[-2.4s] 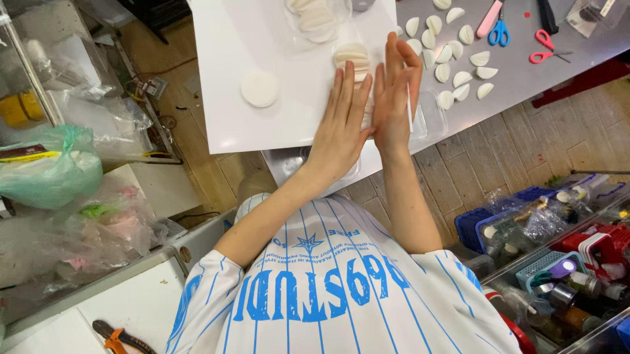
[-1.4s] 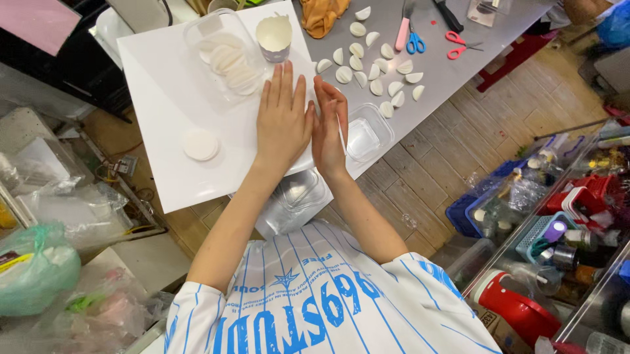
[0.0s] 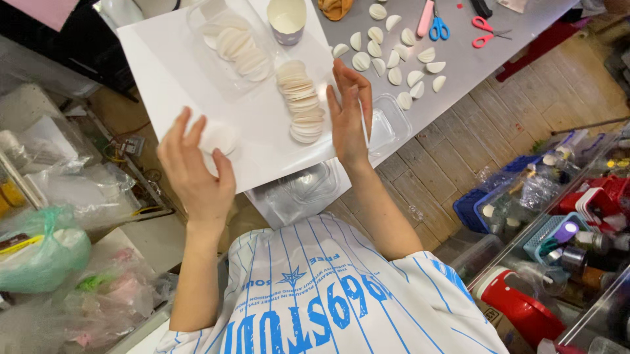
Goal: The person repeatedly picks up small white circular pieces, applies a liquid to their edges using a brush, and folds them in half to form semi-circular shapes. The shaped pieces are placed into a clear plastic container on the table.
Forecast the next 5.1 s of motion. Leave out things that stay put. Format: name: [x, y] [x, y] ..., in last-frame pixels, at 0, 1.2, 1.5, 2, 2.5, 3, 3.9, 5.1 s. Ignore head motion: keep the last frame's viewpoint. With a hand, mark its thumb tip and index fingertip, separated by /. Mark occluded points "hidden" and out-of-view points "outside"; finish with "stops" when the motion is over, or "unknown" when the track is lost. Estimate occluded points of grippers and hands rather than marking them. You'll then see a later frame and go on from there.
thin white brush: [362, 118] [356, 123] [352, 135] [314, 187] [318, 202] [312, 202] [296, 210] [323, 194]
white round piece: [219, 138] [207, 153] [202, 157] [259, 187] [282, 213] [275, 213] [250, 205] [192, 111]
left hand: [217, 152]/[200, 119] [225, 164]/[190, 142] [222, 166]/[183, 143] [249, 194]/[226, 179] [279, 232]/[266, 235] [261, 229]/[239, 220] [250, 200]/[229, 198] [200, 117]/[175, 112]
right hand: [356, 89]/[345, 73] [346, 95]/[333, 79] [341, 105]/[336, 87] [272, 184]/[273, 178] [299, 227]/[295, 204] [282, 230]/[276, 197] [257, 209]/[259, 203] [291, 183]/[287, 178]

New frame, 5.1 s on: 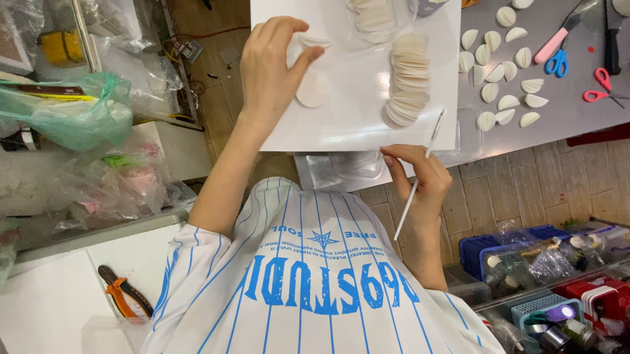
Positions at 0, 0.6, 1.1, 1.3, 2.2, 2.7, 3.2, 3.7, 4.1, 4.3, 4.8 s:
thin white brush: [418, 177] [415, 176] [410, 179] [407, 184] [403, 186] [396, 186] [374, 191] [343, 172] [341, 169] [354, 166] [373, 173]
white round piece: [313, 89] [301, 94] [356, 153] [354, 169] [373, 183] [363, 163] [343, 179] [307, 166] [305, 165] [308, 160] [324, 164]
left hand: [321, 52]/[303, 36] [319, 110]/[302, 63] [362, 174]/[347, 132] [346, 173]/[336, 158] [353, 197]/[346, 185] [345, 170]/[324, 158] [332, 187]/[326, 162] [303, 162]/[284, 159] [302, 157]/[289, 161] [309, 159]/[280, 156] [323, 166]/[306, 154]
right hand: [387, 154]/[389, 147] [381, 154]/[384, 149] [377, 155]/[377, 149] [371, 169]/[374, 158] [367, 204]/[365, 171] [355, 177]/[358, 163] [337, 185]/[341, 178] [308, 173]/[314, 163] [308, 172]/[313, 161] [318, 164]/[323, 157] [338, 167]/[343, 160]

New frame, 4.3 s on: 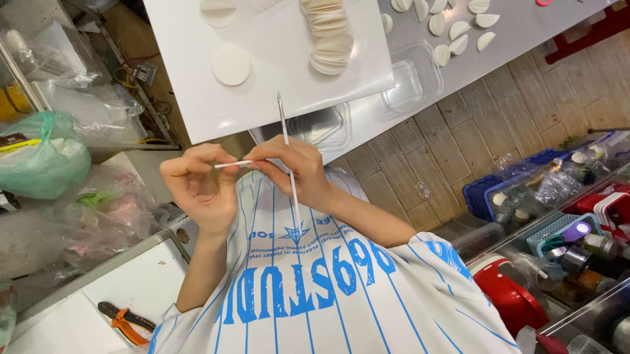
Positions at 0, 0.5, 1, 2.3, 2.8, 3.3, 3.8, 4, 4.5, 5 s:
thin white brush: [289, 157] [311, 159] [319, 163] [320, 168] [322, 170] [328, 147] [325, 149] [321, 149] [324, 151] [331, 155]
white round piece: [232, 164] [258, 163] [266, 160] [229, 42] stops
white round piece: [231, 66] [231, 66] [231, 66] [229, 88] [236, 88] [270, 119] [283, 148] [288, 158] [286, 164] [286, 144]
left hand: [239, 162]/[207, 167] [260, 164]/[236, 158] [262, 166]/[243, 148] [244, 105]/[212, 77] [247, 106]/[213, 72] [272, 135]/[237, 105] [277, 158]/[265, 153] [292, 183]/[277, 171] [289, 183]/[273, 173] [269, 152]/[248, 146]
right hand: [252, 165]/[254, 157] [275, 162]/[275, 154] [281, 160]/[283, 152] [287, 156]/[281, 150] [289, 158]/[283, 152] [293, 138]/[296, 111] [300, 158]/[293, 139] [300, 167]/[293, 143] [300, 181]/[293, 148] [288, 157]/[289, 143]

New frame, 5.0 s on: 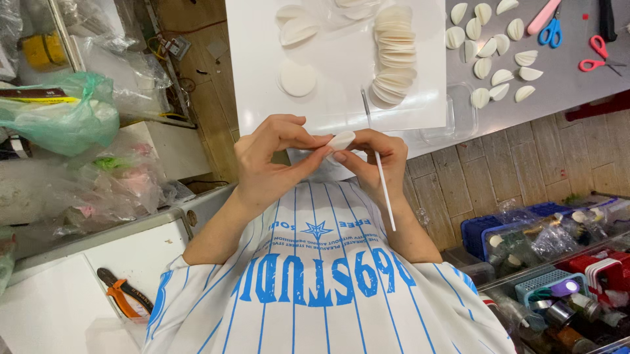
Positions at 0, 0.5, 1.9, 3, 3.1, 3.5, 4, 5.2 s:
thin white brush: [378, 159] [359, 159] [374, 149] [382, 166] [392, 159] [393, 162] [387, 170] [386, 162]
white round piece: [342, 141] [317, 151] [340, 143] [329, 151] [337, 153] [303, 80] [282, 56] [282, 56]
white round piece: [297, 78] [297, 78] [297, 78] [297, 78] [297, 78] [297, 78] [297, 78] [342, 141]
left hand: [326, 146]/[310, 135] [320, 153]/[315, 136] [310, 137]/[288, 141] [318, 155]/[310, 130] [325, 164]/[324, 145] [304, 84]/[301, 72] [299, 82]/[278, 56] [335, 157]/[319, 119]
right hand: [335, 154]/[339, 141] [324, 156]/[326, 150] [332, 152]/[339, 142] [344, 152]/[351, 149] [352, 147]/[361, 142] [362, 146]/[362, 133] [355, 151]/[354, 146] [350, 144]/[352, 135]

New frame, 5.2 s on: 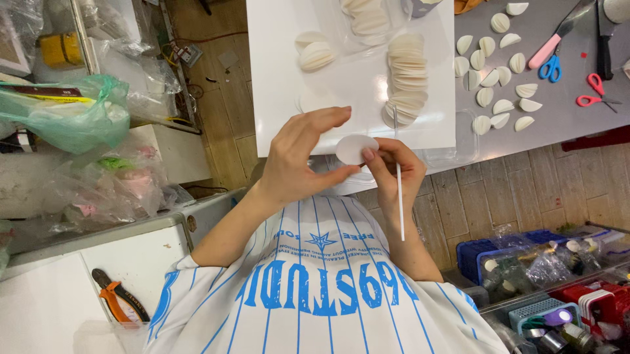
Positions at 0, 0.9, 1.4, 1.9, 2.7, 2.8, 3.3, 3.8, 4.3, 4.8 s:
thin white brush: [399, 173] [392, 176] [392, 177] [390, 176] [368, 183] [362, 183] [371, 181] [396, 177] [388, 191] [392, 185]
white round piece: [356, 149] [359, 175] [360, 155] [360, 151] [323, 165] [316, 167] [327, 167] [337, 159] [324, 68] [330, 63]
left hand: [353, 163]/[342, 125] [352, 193]/[343, 175] [342, 161]/[336, 142] [344, 152]/[347, 143] [325, 165]/[320, 154] [323, 167]/[319, 156] [324, 165]/[323, 145] [330, 163]/[334, 158] [321, 44]/[321, 43] [328, 115]/[315, 82]
right hand: [366, 152]/[367, 144] [369, 195]/[363, 163] [352, 165]/[358, 157] [353, 160]/[357, 152] [336, 165]/[337, 161] [333, 168]/[334, 163] [342, 167]/[343, 165] [363, 160]/[357, 152] [355, 174]/[350, 162] [359, 170]/[353, 158]

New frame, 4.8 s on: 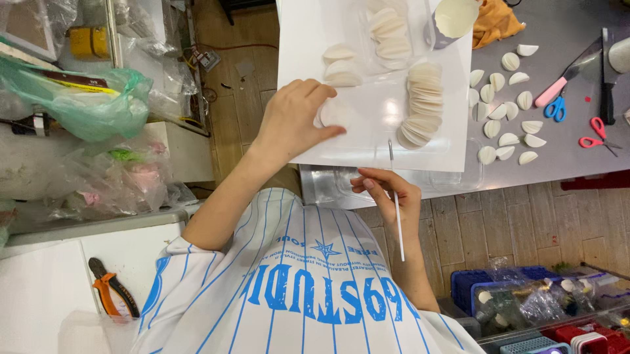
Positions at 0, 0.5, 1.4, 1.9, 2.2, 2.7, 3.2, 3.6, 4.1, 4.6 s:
thin white brush: [397, 201] [398, 200] [407, 193] [409, 194] [409, 193] [407, 198] [403, 200] [396, 190] [393, 189] [422, 139]
white round piece: [335, 115] [341, 121] [383, 194] [381, 189] [383, 191] [383, 178] [375, 181] [356, 167] [348, 166] [382, 114]
white round piece: hidden hidden [348, 114] [348, 114] [348, 114] [348, 114] [348, 114] [348, 114] [348, 114] [354, 138]
left hand: [341, 127]/[332, 95] [346, 138]/[340, 100] [376, 211]/[363, 200] [374, 206]/[363, 195] [376, 206]/[366, 197] [370, 186]/[359, 166] [364, 189]/[362, 155] [356, 164]/[353, 158] [346, 163]/[324, 164] [351, 160]/[345, 111]
right hand: [366, 182]/[361, 171] [369, 178]/[367, 166] [394, 201]/[387, 179] [389, 207]/[385, 179] [397, 209]/[387, 180] [369, 190]/[376, 177] [364, 189]/[365, 186] [359, 176]/[363, 171] [356, 172]/[361, 168] [392, 121]/[397, 110]

